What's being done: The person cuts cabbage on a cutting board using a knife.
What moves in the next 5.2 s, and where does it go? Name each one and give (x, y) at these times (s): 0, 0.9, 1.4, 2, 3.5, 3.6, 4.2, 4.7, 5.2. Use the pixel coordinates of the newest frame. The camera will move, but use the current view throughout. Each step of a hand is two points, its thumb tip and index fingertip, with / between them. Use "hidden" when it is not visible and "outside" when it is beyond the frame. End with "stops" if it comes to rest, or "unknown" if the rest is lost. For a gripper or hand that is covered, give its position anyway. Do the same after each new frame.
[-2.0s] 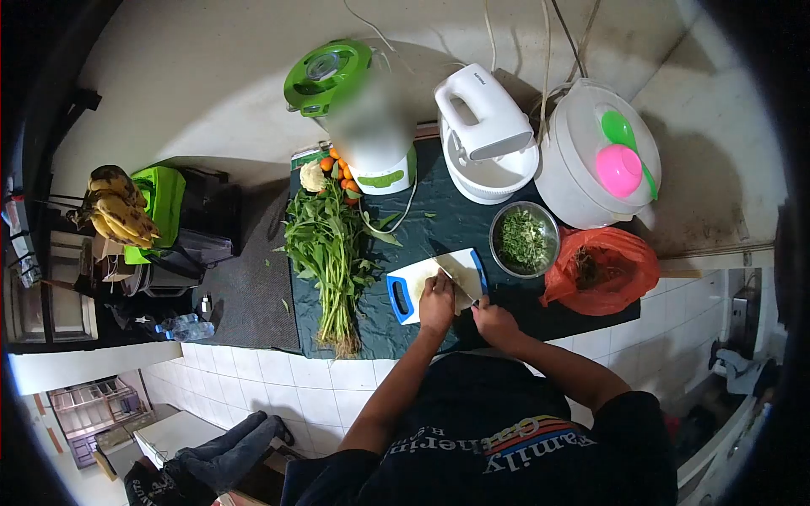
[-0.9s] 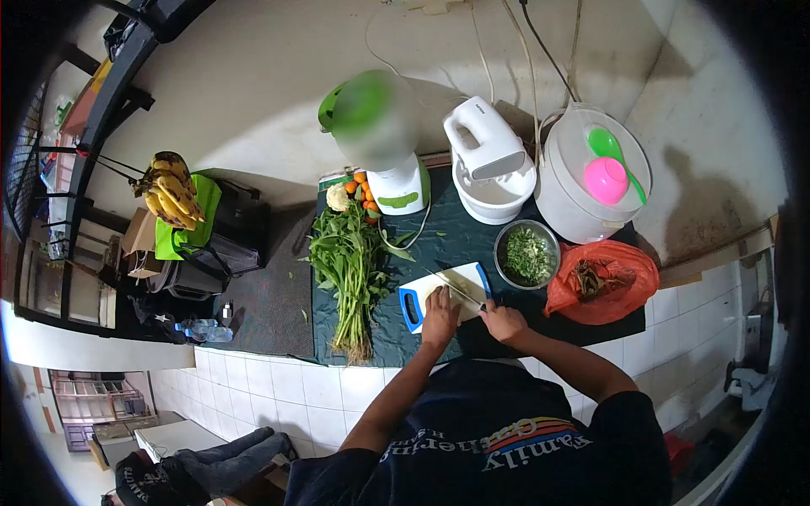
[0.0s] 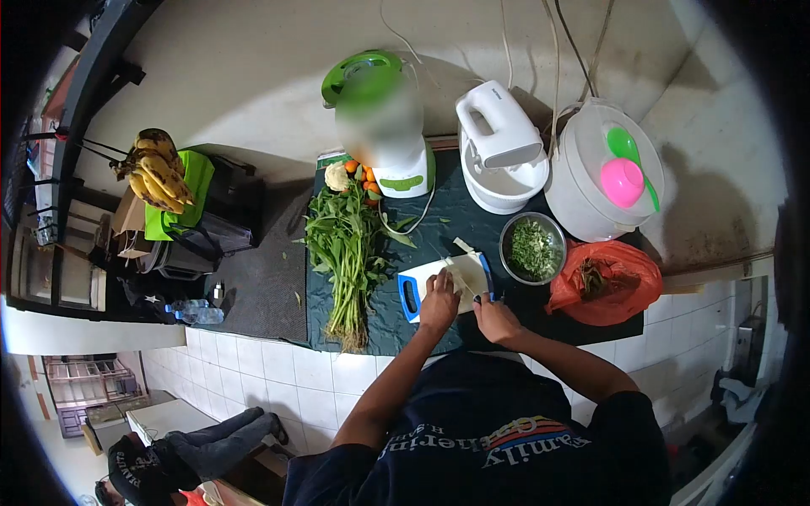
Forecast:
left hand: (460, 292)/(449, 275) (457, 289)/(449, 279) (456, 288)/(449, 281) (457, 289)/(452, 281) (456, 309)/(446, 281) (457, 307)/(446, 280) (455, 298)/(448, 277) stops

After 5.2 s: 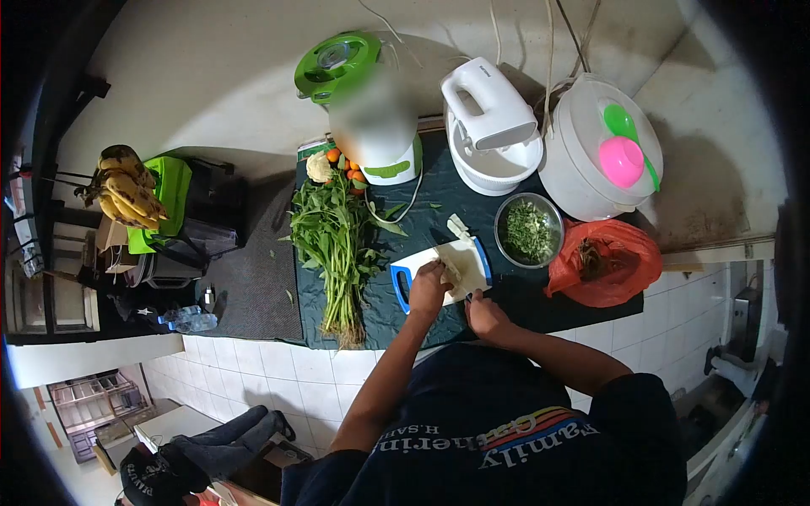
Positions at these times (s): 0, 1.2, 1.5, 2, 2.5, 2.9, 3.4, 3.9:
left hand: (452, 289)/(444, 263) (447, 281)/(439, 269) (445, 278)/(436, 266) (443, 279)/(433, 269) (443, 278)/(433, 271) (442, 279)/(433, 271) (441, 278)/(433, 275) (438, 281)/(427, 277)
right hand: (467, 301)/(476, 302) (470, 281)/(480, 276) (465, 305)/(477, 302) (463, 308)/(476, 305) (464, 308)/(476, 309) (463, 308)/(474, 310) (459, 307)/(470, 308) (463, 302)/(474, 296)

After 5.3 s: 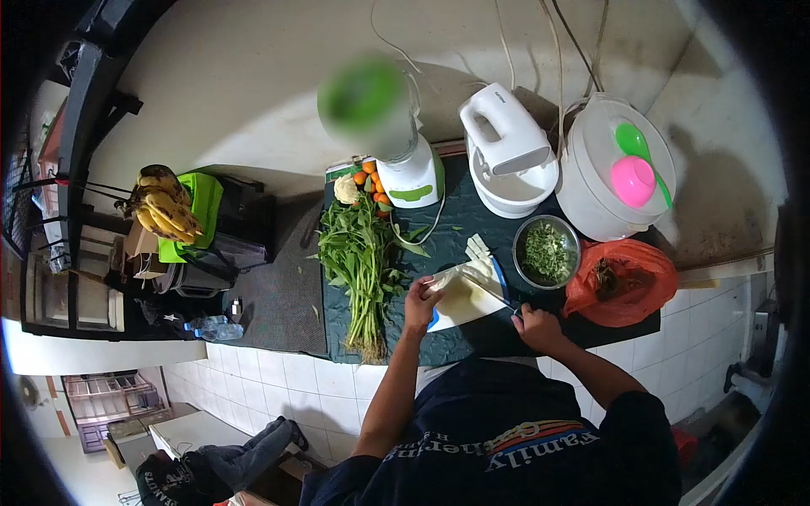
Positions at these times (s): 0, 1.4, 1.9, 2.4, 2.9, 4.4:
kitchen knife: (489, 292) (514, 309) (486, 278) (513, 293) (504, 277) (485, 300)
pale cabbage wedge: (437, 286) hidden (438, 297) (468, 281) (460, 274) (469, 285)
long cabbage leaf strip: (445, 277) (442, 262) (446, 262) (450, 254) (444, 247) (444, 247)
left hand: (440, 289)/(433, 278) (476, 272)/(479, 263) (443, 307)/(442, 298) (469, 291)/(468, 278) (462, 274)/(463, 268) (472, 288)/(472, 283)
right hand: (514, 319)/(526, 309) (541, 333)/(553, 327) (508, 301)/(521, 297) (532, 318)/(547, 315) (515, 295)/(528, 296) (493, 336)/(495, 312)

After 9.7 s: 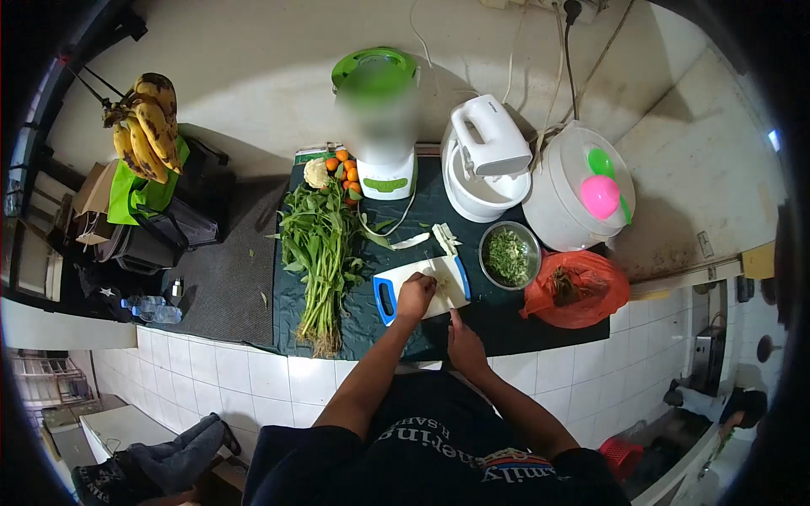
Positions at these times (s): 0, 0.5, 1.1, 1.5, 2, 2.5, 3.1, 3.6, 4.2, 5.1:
right hand: (450, 329)/(455, 308) (454, 311)/(457, 300) (448, 323)/(455, 316) (447, 319)/(453, 312) (448, 326)/(456, 317) (446, 316)/(453, 308) (444, 317)/(451, 308) (446, 326)/(455, 317) (444, 326)/(453, 315) (442, 319)/(450, 309)

